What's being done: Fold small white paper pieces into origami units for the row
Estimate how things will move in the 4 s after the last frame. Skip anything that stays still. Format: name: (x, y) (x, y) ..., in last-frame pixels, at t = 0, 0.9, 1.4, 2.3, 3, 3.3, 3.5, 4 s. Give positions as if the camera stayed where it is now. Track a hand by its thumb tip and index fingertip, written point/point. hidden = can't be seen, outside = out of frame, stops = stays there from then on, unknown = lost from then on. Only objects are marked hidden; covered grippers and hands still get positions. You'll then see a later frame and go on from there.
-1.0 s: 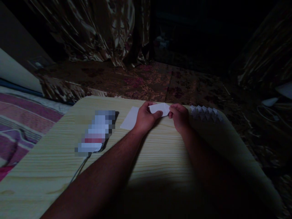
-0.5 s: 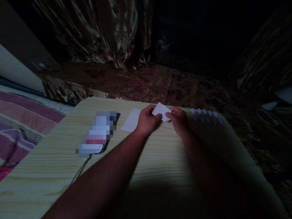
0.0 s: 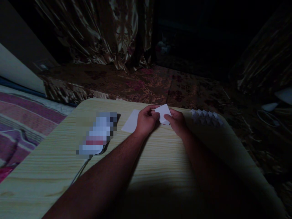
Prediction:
small white folded paper: (163, 113) (164, 119) (163, 117) (162, 122) (161, 117) (161, 116) stops
left hand: (160, 114)/(159, 108) (158, 113)/(159, 112) (157, 111)/(157, 110) (161, 112)/(159, 117) (159, 113)/(159, 116) (159, 112)/(158, 114) (159, 112)/(158, 113) (160, 112)/(158, 112)
right hand: (165, 116)/(162, 114) (166, 116)/(161, 112) (166, 115)/(161, 111) (164, 117)/(158, 109) (164, 116)/(161, 107) (164, 115)/(161, 108) (167, 111)/(163, 110) (161, 117)/(162, 113)

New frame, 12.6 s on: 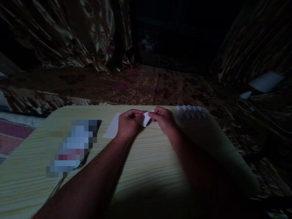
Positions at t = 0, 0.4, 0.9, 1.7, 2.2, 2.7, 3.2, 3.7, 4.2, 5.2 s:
small white folded paper: (146, 119) (147, 118) (146, 117) (145, 116) (144, 115) (144, 114) (142, 113) (144, 113) (143, 113) (139, 118)
left hand: (145, 115)/(144, 113) (145, 115)/(144, 113) (144, 114)/(142, 112) (142, 114)/(141, 112) (141, 114)/(141, 111) (140, 113)/(139, 110) (138, 112)/(137, 110) (141, 112)/(138, 108) (141, 114)/(139, 110) (143, 115)/(141, 115)
right hand: (149, 113)/(154, 116) (152, 111)/(155, 113) (149, 112)/(150, 115) (144, 116)/(149, 120) (143, 117)/(148, 121) (143, 119)/(147, 122) (143, 121)/(146, 123) (142, 121)/(146, 124) stops

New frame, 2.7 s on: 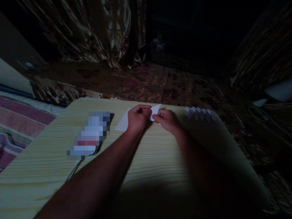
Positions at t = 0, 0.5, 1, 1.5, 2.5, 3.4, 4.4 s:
left hand: (152, 110)/(151, 107) (150, 109)/(149, 107) (153, 109)/(150, 105) (153, 111)/(151, 107) (154, 112)/(153, 112) (156, 113)/(154, 114) (154, 111)/(152, 111)

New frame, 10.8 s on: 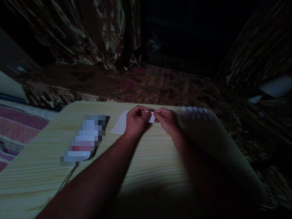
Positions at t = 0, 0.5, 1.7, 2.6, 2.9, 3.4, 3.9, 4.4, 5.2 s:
left hand: (151, 113)/(149, 111) (153, 115)/(150, 113) (152, 114)/(150, 113) (151, 113)/(150, 114) (150, 113)/(150, 114) (150, 113)/(149, 115) (151, 112)/(150, 114) (154, 113)/(150, 117) (154, 112)/(151, 119)
right hand: (154, 113)/(153, 115) (154, 115)/(154, 116) (154, 115)/(153, 116) (156, 113)/(155, 115) (156, 113)/(156, 115) (156, 113)/(156, 115) (157, 113)/(157, 115) (158, 112)/(159, 114) (160, 111)/(160, 113)

